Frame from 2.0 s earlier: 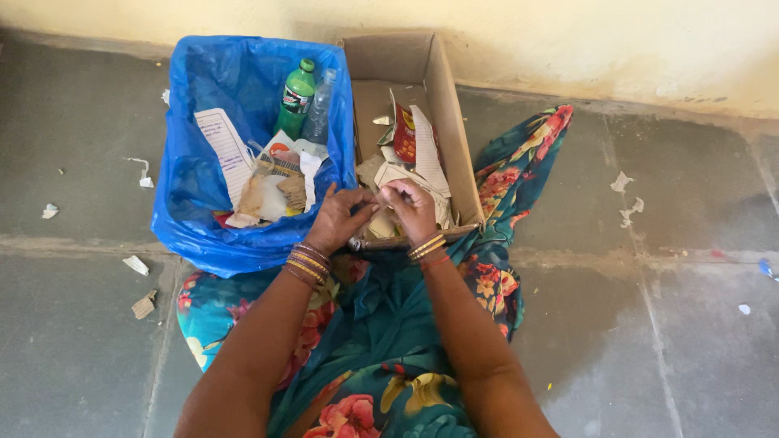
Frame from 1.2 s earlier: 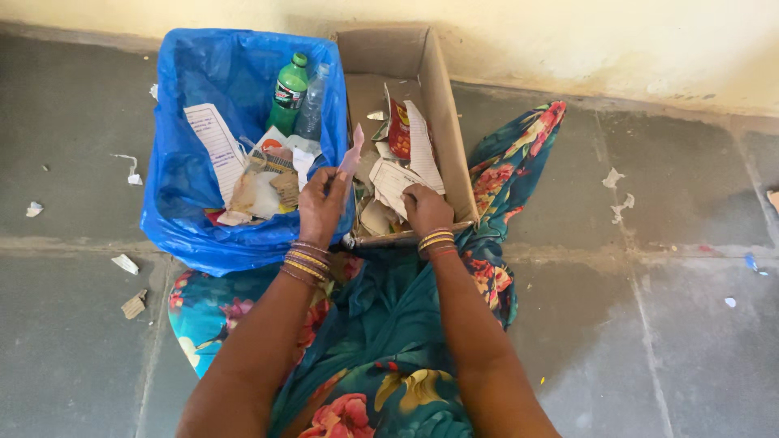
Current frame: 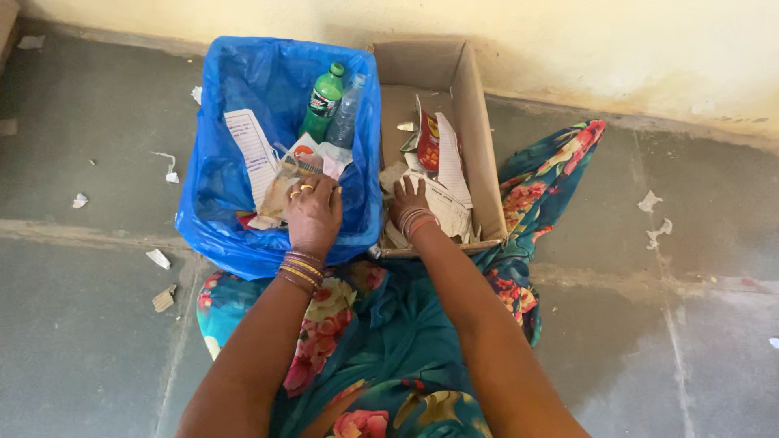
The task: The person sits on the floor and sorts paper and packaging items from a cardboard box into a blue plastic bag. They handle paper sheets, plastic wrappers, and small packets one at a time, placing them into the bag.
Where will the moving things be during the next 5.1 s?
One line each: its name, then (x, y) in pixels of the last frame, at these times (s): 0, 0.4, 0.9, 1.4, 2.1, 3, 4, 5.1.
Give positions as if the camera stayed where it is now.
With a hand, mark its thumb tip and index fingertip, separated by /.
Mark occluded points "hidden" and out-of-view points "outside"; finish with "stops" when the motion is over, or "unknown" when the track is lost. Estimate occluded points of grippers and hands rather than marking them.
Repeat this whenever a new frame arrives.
crumpled white paper scrap: (393, 178) (398, 183) (419, 202) (422, 213) (416, 205) (424, 206) (416, 219) (312, 194)
left hand: (338, 189)/(334, 186) (341, 189)/(337, 189) (346, 194)/(341, 193) (405, 217)/(402, 185) (392, 208)/(386, 203) (397, 212)/(389, 213) (394, 209)/(390, 205) (298, 186)/(286, 161)
right hand: (393, 209)/(392, 201) (413, 204)/(411, 187) (442, 204)/(446, 191) (445, 206)/(444, 201) (437, 213)/(441, 191) (428, 217)/(426, 218) (438, 214)/(434, 211) (441, 208)/(436, 200)

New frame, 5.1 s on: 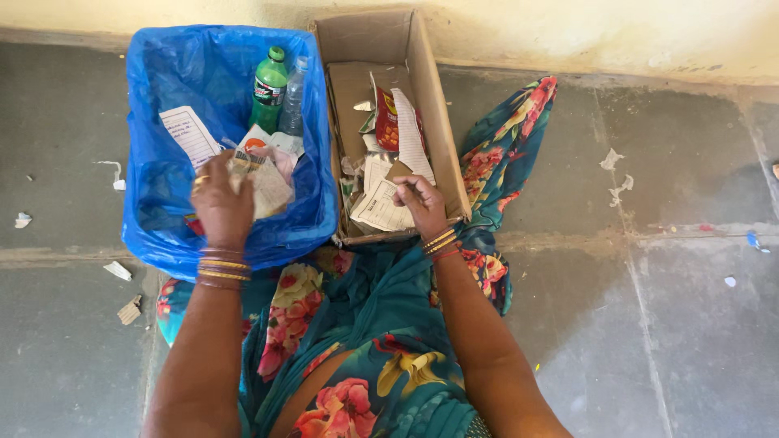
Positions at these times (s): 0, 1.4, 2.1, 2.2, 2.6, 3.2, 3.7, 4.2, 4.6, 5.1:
torn white sheet with arched black lettering: (383, 206) (402, 177) (380, 205) (382, 208) (371, 219) (378, 222) (382, 224) (300, 176) (200, 156) (253, 161)
left hand: (249, 180)/(233, 154) (320, 191)/(318, 190) (336, 231)/(308, 195) (336, 235)/(310, 196) (330, 232)/(337, 228) (329, 236)/(338, 235) (326, 237)/(338, 231) (262, 215)/(245, 185) (193, 200)/(166, 172) (204, 208)/(183, 188)
right hand: (401, 188)/(397, 181) (438, 171)/(439, 157) (448, 195)/(448, 180) (452, 195)/(451, 179) (441, 198)/(441, 189) (453, 201)/(450, 190) (451, 201)/(452, 192) (429, 197)/(427, 191) (423, 202)/(422, 195) (421, 201)/(420, 195)

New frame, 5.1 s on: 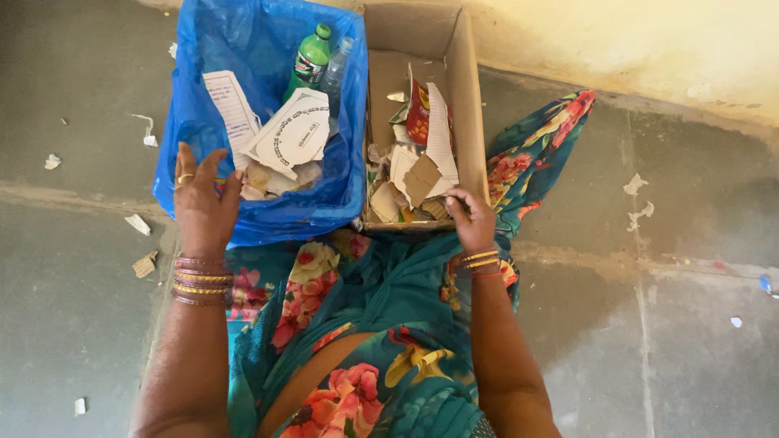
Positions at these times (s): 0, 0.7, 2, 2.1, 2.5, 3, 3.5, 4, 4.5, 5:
torn lined notebook sheet: (403, 165) (404, 167) (420, 166) (420, 164) (418, 176) (382, 166) (399, 213) (413, 228) (410, 221) (408, 224)
left hand: (239, 174)/(222, 151) (281, 196)/(275, 173) (326, 211)/(327, 197) (342, 219)/(344, 203) (387, 209)/(376, 177) (359, 181)/(361, 177) (359, 224)/(373, 209) (377, 220)/(387, 204) (375, 222)/(379, 214) (372, 225)/(375, 212)
right hand: (450, 199)/(449, 193) (404, 212)/(407, 180) (440, 180)/(437, 175) (440, 181)/(437, 175) (444, 183)/(435, 185) (439, 180)/(433, 173) (435, 180)/(424, 178) (429, 196)/(425, 189) (437, 191)/(434, 183) (445, 185)/(442, 181)

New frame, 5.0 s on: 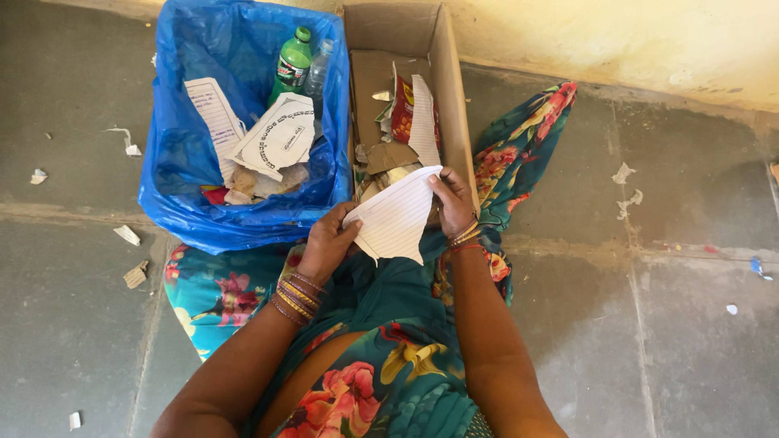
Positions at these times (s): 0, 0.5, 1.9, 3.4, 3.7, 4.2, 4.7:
torn lined notebook sheet: (396, 218) (390, 221) (262, 153) stops
clear plastic wrapper: hidden hidden (402, 189) (394, 202) (395, 188) (398, 195) (394, 199)
left hand: (361, 222)/(364, 209) (351, 226)/(357, 217) (258, 183)/(250, 161) (367, 194)/(371, 193) (361, 190)/(365, 183) (366, 216)/(382, 205) (379, 212)/(382, 197)
right hand: (433, 179)/(430, 175) (436, 177)/(426, 167) (402, 199)/(404, 184) (417, 187)/(415, 179) (434, 174)/(421, 171) (414, 190)/(410, 178) (416, 194)/(410, 176)

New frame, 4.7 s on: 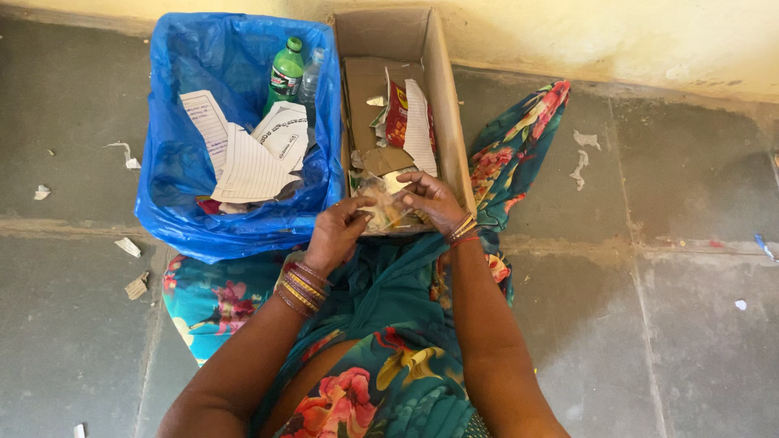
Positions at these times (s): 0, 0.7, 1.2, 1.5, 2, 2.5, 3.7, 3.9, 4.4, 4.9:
clear plastic wrapper: (385, 204) (336, 167) hidden hidden hidden hidden hidden hidden hidden hidden
yellow cardboard strip: hidden (390, 215) (390, 215) (390, 215) (390, 215) hidden (412, 177) (409, 181) (384, 199) (392, 203)
left hand: (369, 218)/(372, 203) (323, 190)/(320, 171) (241, 186)/(233, 173) (280, 185)/(268, 166) (287, 182)/(277, 170) (323, 192)/(318, 182) (324, 185)/(324, 177) (358, 212)/(347, 178) (334, 201)/(331, 178) (336, 200)/(337, 179)
right hand: (407, 199)/(401, 181) (417, 185)/(408, 175) (415, 183)/(407, 173) (418, 181)/(413, 170) (398, 188)/(394, 179) (374, 198)/(366, 184) (476, 169)/(480, 159) (474, 171)/(477, 158) (453, 196)/(445, 181) (426, 219)/(423, 206)

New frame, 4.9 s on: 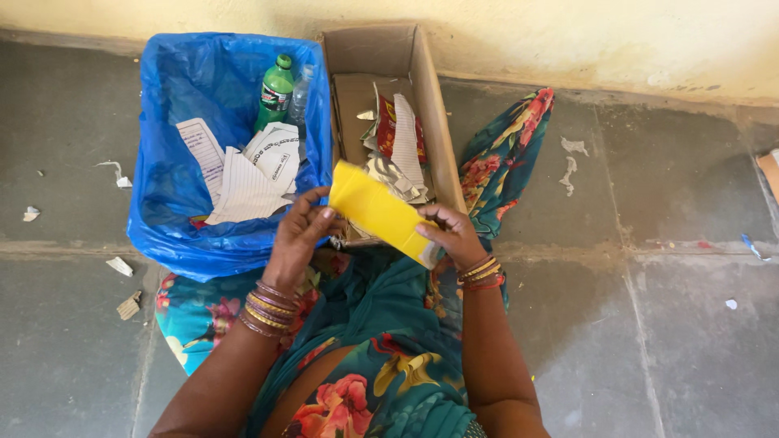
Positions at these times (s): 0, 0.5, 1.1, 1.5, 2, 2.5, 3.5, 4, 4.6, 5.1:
yellow cardboard strip: (385, 214) (350, 184) (215, 160) (220, 167) (227, 175) stops
red foil packet with white label: (397, 180) (397, 180) (397, 180) (397, 180) (378, 186) (374, 181) (379, 193) (370, 192) (367, 203) (372, 189)
left hand: (330, 213)/(331, 192) (351, 228)/(335, 194) (230, 179)/(221, 165) (279, 193)/(269, 178) (319, 202)/(315, 197) (319, 202)/(315, 200) (353, 206)/(352, 183) (340, 199)/(341, 182) (340, 200)/(342, 184) (349, 207)/(346, 191)
right hand: (419, 228)/(416, 216) (389, 223)/(382, 206) (398, 209)/(398, 198) (406, 201)/(403, 191) (397, 223)/(389, 220) (392, 212)/(388, 207) (419, 191)/(421, 180) (415, 195)/(417, 186) (403, 206)/(403, 181) (409, 200)/(412, 172)

